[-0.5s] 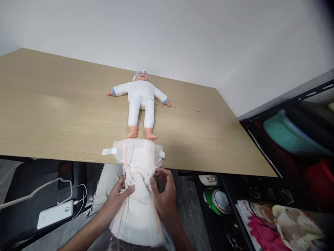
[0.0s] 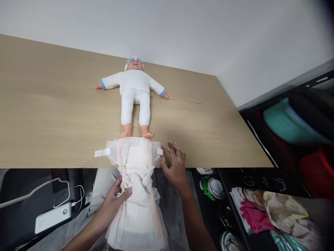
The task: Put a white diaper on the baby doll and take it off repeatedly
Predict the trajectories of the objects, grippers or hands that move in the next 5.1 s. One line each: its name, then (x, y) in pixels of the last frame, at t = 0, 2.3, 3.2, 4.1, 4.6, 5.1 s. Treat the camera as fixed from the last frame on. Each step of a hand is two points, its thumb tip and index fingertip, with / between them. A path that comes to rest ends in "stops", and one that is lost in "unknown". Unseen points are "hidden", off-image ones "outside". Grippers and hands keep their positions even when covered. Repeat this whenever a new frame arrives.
baby doll in white outfit: (135, 89) (135, 89) (135, 89) (135, 87) (132, 80) (131, 82)
white diaper: (137, 188) hidden (138, 161) (136, 164) (133, 135) (133, 118)
right hand: (163, 157)/(162, 147) (157, 155)/(157, 148) (119, 162)/(123, 142) (120, 157)/(123, 138) (119, 119)/(122, 107) (122, 99)/(125, 97)

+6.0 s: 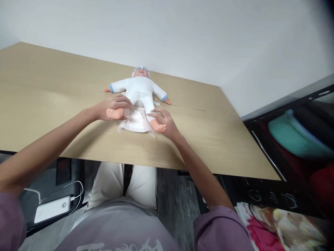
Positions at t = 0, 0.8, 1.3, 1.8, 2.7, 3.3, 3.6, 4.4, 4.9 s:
baby doll in white outfit: (140, 93) (137, 101) stops
white diaper: (137, 117) (137, 119) (141, 102) (139, 99) (139, 110) stops
left hand: (130, 120)/(134, 113) (130, 133)/(131, 121) (131, 94)/(131, 96) (134, 83)/(132, 89) (146, 95)/(146, 94) (152, 112)/(151, 100) (151, 112)/(151, 100) (129, 96)/(126, 97) (121, 101)/(116, 101)
right hand: (155, 122)/(148, 115) (145, 134)/(146, 121) (154, 101)/(153, 106) (148, 87)/(146, 92) (157, 113)/(160, 113) (160, 109)/(163, 115) (151, 97)/(154, 104) (150, 109)/(146, 100) (151, 109)/(147, 101)

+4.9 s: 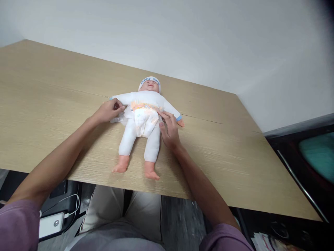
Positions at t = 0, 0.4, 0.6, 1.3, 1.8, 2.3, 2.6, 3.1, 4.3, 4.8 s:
left hand: (126, 110)/(120, 109) (119, 120)/(109, 122) (119, 113)/(111, 116) (138, 100)/(133, 101) (137, 104)/(132, 109) (138, 120)/(135, 122) (140, 137)/(135, 136) (143, 131)/(134, 132) (142, 131)/(138, 127) (141, 127)/(139, 123)
right hand: (161, 122)/(157, 112) (140, 111)/(138, 107) (130, 112)/(133, 107) (139, 104)/(139, 94) (141, 103)/(140, 95) (152, 119)/(150, 115) (148, 141)/(150, 140) (145, 133)/(146, 134) (145, 133)/(150, 138) (147, 132)/(152, 137)

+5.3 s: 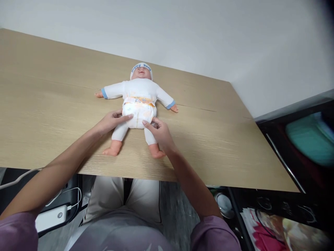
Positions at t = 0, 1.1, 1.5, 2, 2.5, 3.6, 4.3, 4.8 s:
baby doll in white outfit: (140, 99) (141, 106) (148, 244) (130, 236) (130, 237) (130, 237) (130, 213) (124, 230)
white diaper: (139, 112) (143, 116) (143, 116) (143, 116) (145, 234) outside outside (156, 225)
left hand: (135, 117)/(135, 115) (123, 101)/(117, 92) (106, 240)/(102, 214) outside/(96, 229) outside/(84, 244) outside (158, 224)/(161, 212) (156, 239)/(164, 222)
right hand: (143, 121)/(145, 124) (161, 97)/(166, 94) (179, 188)/(174, 175) (145, 194)/(142, 185) (148, 210)/(146, 210) (166, 229)/outside (162, 246)/(162, 241) unknown

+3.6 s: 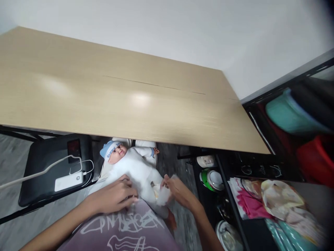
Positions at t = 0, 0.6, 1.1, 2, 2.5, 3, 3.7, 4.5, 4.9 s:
baby doll in white outfit: (137, 176) (134, 172) (131, 175) (128, 177) (126, 175) (126, 174) (126, 178) (130, 190) (143, 162)
white diaper: (157, 192) (161, 199) (155, 179) (147, 154) (147, 161) (148, 159) (151, 156) (148, 151) (148, 151)
left hand: (139, 202)/(134, 203) (157, 179)/(159, 171) (155, 180)/(160, 169) (153, 200)/(156, 185) (153, 195)/(155, 181) (152, 195)/(155, 181) (151, 201)/(158, 187) (103, 197)/(101, 182) (115, 159)/(112, 147)
right hand: (162, 175)/(161, 193) (160, 192)/(160, 191) unknown

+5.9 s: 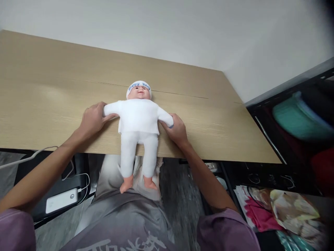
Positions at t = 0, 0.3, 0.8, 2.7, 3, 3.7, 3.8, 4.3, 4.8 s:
baby doll in white outfit: (139, 127) (139, 115) (141, 94) (140, 80) stops
white diaper: (150, 180) (150, 180) (150, 180) (150, 180) (149, 178) (146, 185) (144, 177) (140, 164) (138, 157)
left hand: (118, 114)/(108, 110) (120, 101)/(111, 98) (124, 82)/(114, 79) (129, 183)/(132, 182) (148, 173)/(144, 169) (141, 192)/(137, 177) (139, 179)/(138, 169) (137, 171)/(138, 169) (135, 180)/(134, 175)
right hand: (161, 120)/(166, 117) (158, 108)/(164, 107) (157, 90)/(163, 89) (166, 175)/(168, 169) (158, 170)/(158, 168) (152, 182)/(151, 178) (148, 172)/(150, 173) (152, 163)/(158, 155) (129, 150)/(131, 132)

